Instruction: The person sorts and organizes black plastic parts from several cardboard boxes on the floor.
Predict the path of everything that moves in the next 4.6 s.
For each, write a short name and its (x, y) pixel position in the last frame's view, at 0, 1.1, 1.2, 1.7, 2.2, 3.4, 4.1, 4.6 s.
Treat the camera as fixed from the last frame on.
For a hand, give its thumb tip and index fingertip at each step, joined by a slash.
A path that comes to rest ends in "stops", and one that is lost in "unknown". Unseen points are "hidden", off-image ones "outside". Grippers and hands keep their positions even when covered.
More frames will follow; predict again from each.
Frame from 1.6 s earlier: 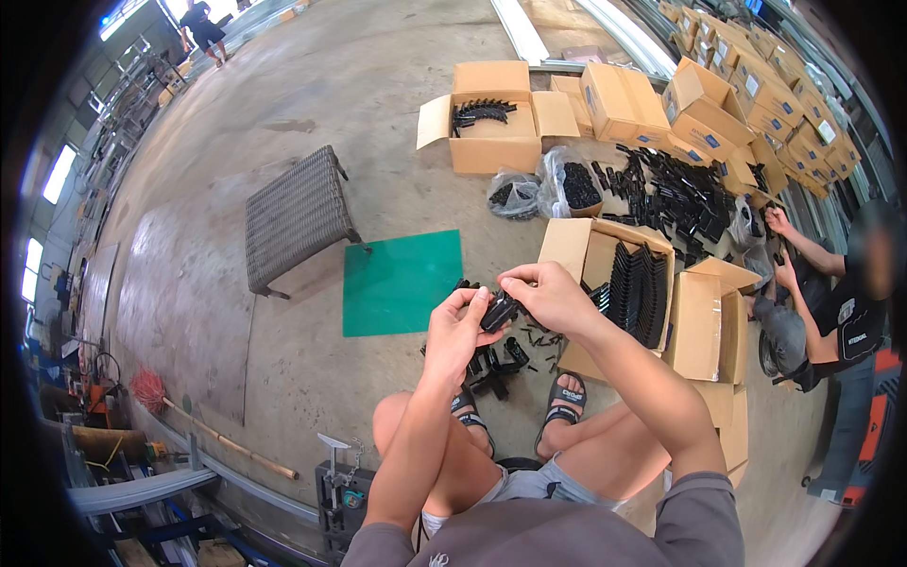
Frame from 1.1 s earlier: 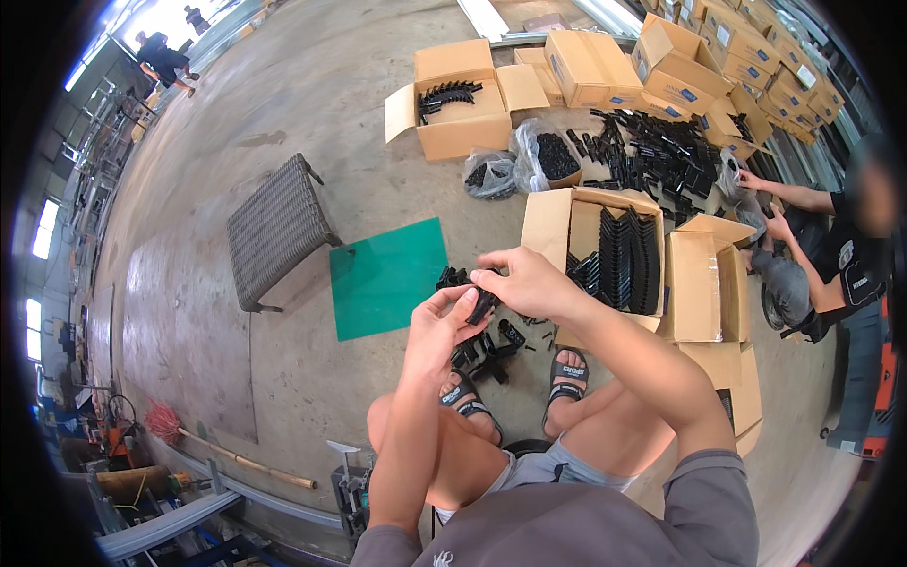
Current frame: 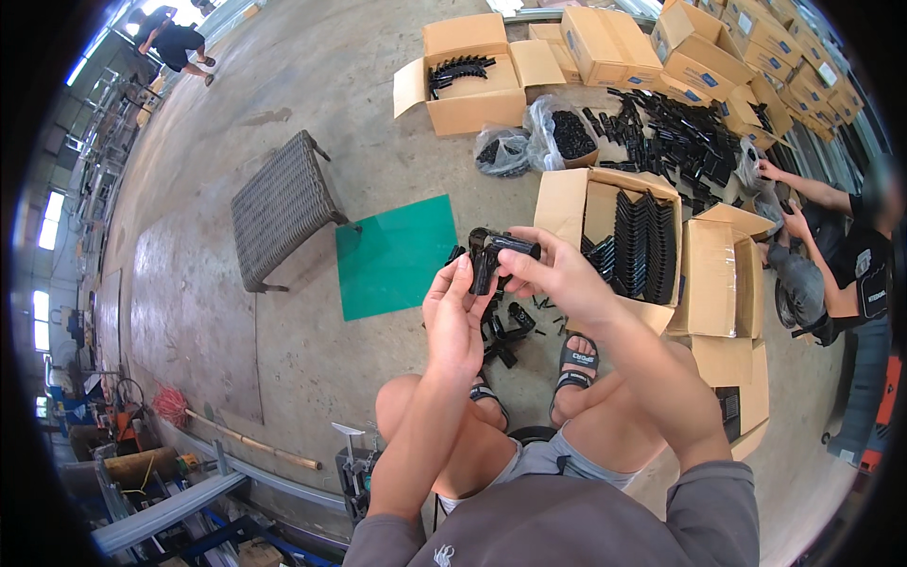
black elbow pipe joint: (493, 254) (487, 236) (488, 236) (503, 235) (512, 239) stops
left hand: (461, 260)/(471, 255) (450, 256)/(469, 242) (452, 255)/(470, 242) (465, 255)/(475, 243) (489, 267)/(483, 252) (477, 259)/(478, 253) (487, 269)/(478, 259) (495, 268)/(481, 257)
right hand: (505, 260)/(507, 252) (485, 273)/(491, 252) (485, 271)/(490, 251) (498, 263)/(496, 246) (505, 261)/(513, 241) (526, 241)/(527, 236) stops

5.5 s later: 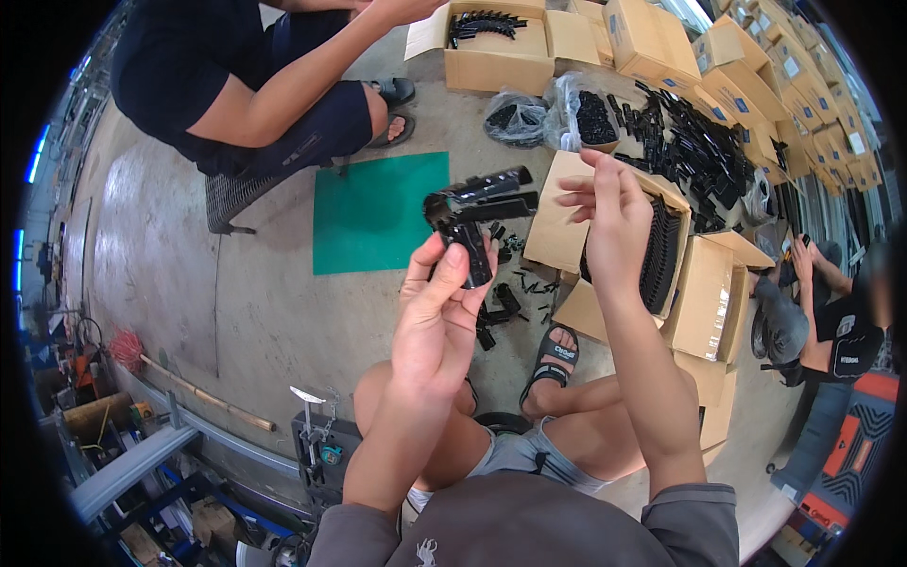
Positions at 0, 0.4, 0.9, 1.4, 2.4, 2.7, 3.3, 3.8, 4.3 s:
black elbow pipe joint: (471, 215) (424, 200) (424, 199) (426, 197) (534, 215) (549, 215) (559, 217) stops
left hand: (455, 254)/(446, 235) (415, 240)/(404, 226) (405, 237)/(411, 213) (412, 231)/(402, 220) (516, 257)/(495, 238) (532, 258)/(511, 238) stops
right hand: (602, 161)/(580, 163) (526, 248)/(528, 246) (511, 252)/(515, 250) (510, 222)/(512, 218) (556, 251)/(551, 232) (559, 245)/(557, 226) (564, 239)/(562, 235) (560, 249)/(559, 233) (560, 242)/(558, 236)

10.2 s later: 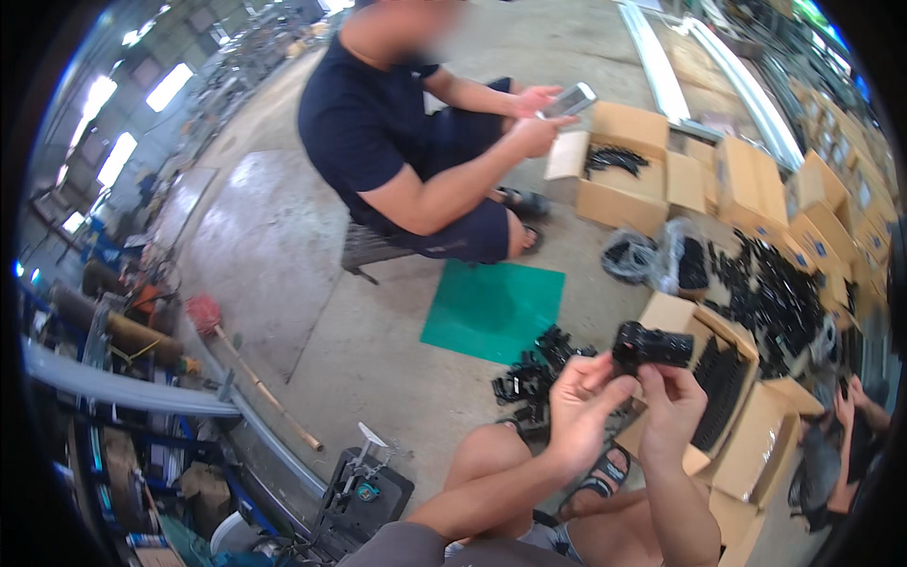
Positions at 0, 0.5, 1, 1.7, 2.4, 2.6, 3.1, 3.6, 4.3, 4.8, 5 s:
black elbow pipe joint: (648, 349) (644, 346) (641, 346) (632, 347) (630, 348) (632, 349) (622, 342) stops
left hand: (626, 383)/(610, 361) (624, 381)/(610, 358) (621, 380)/(608, 359) (613, 380)/(596, 363) (614, 381)/(594, 364) (617, 380)/(598, 364) (607, 372)/(588, 359) stops
right hand: (644, 367)/(645, 364) (642, 370)/(640, 362) (641, 367)/(639, 362) (631, 370)/(632, 361) (625, 365)/(631, 360) (627, 366)/(631, 362) (622, 363)/(621, 358) (627, 362)/(628, 357) stops

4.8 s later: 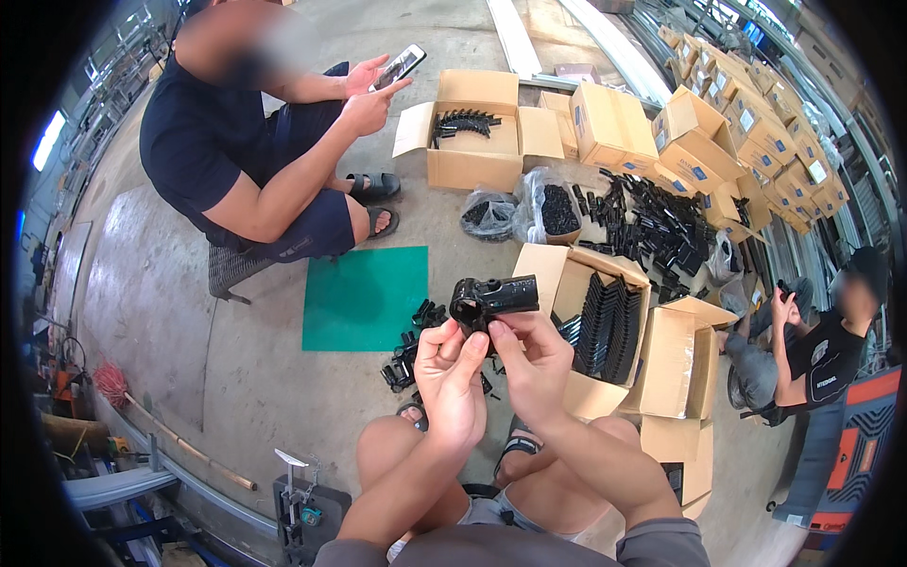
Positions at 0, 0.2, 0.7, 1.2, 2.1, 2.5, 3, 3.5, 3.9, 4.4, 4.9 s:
black elbow pipe joint: (489, 301) (489, 304) (496, 305) (505, 333) (495, 322) (492, 325) (493, 321) (401, 300) (401, 373) hidden hidden
black angled joint half: hidden hidden hidden hidden hidden hidden hidden hidden hidden (555, 349) (504, 366)
left hand: (475, 338)/(457, 326) (477, 341)/(456, 329) (492, 339)/(470, 326) (497, 342)/(492, 305) (490, 336)/(478, 303) (486, 338)/(475, 304) (488, 336)/(473, 303) (405, 309)/(397, 285) (404, 353)/(381, 335) (397, 372)/(391, 363) (423, 415)/(418, 413)
right hand: (494, 328)/(496, 318) (497, 326)/(499, 314) (530, 300)/(528, 274) (526, 322)/(523, 295) (512, 336)/(512, 329) (508, 338)/(509, 331) (512, 331)/(511, 323) (559, 308)/(550, 300) (562, 312)/(556, 305) (555, 358)/(559, 342) (509, 376)/(509, 357)

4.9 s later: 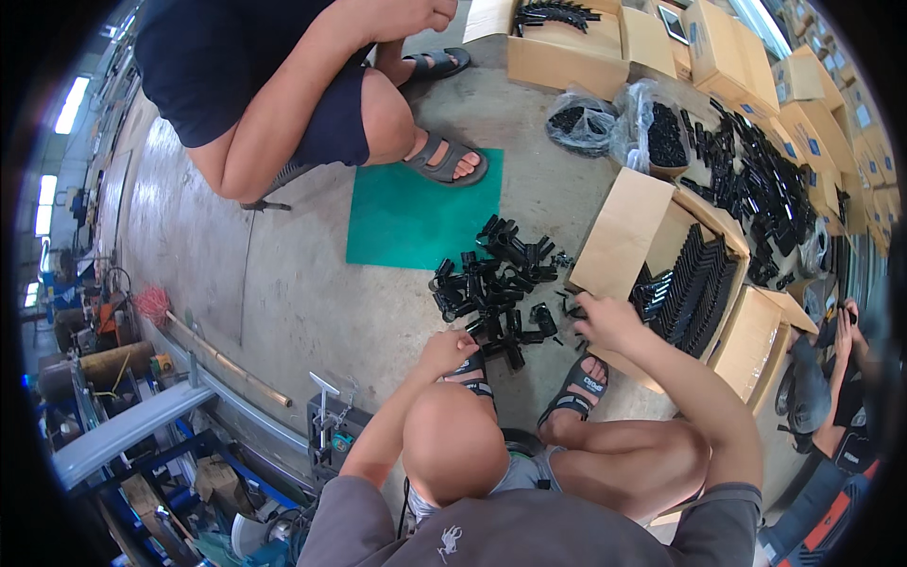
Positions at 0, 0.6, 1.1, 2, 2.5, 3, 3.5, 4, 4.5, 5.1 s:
black angled joint half: (577, 312) (560, 307) (579, 313) (449, 288) (445, 281) (450, 274) hidden hidden hidden hidden
black angled joint half: hidden hidden hidden hidden hidden hidden hidden hidden (664, 316) (521, 290)
left hand: (474, 349)/(470, 344) (496, 329)/(497, 312) (550, 321)/(561, 295) (466, 297)/(461, 280) (456, 300)/(440, 271) (452, 301)/(443, 279) (472, 302)/(475, 279) (501, 314)/(508, 283) (537, 372)/(542, 320) (566, 312)/(554, 287)
right hand: (579, 325)/(585, 302) (568, 314)/(567, 302) (612, 337)/(616, 291) (685, 299)/(682, 299) (650, 323)/(661, 316) (651, 318)/(657, 311) (654, 316)/(654, 314) (654, 313)/(655, 311) (667, 310)/(662, 312) (658, 300)/(645, 301)

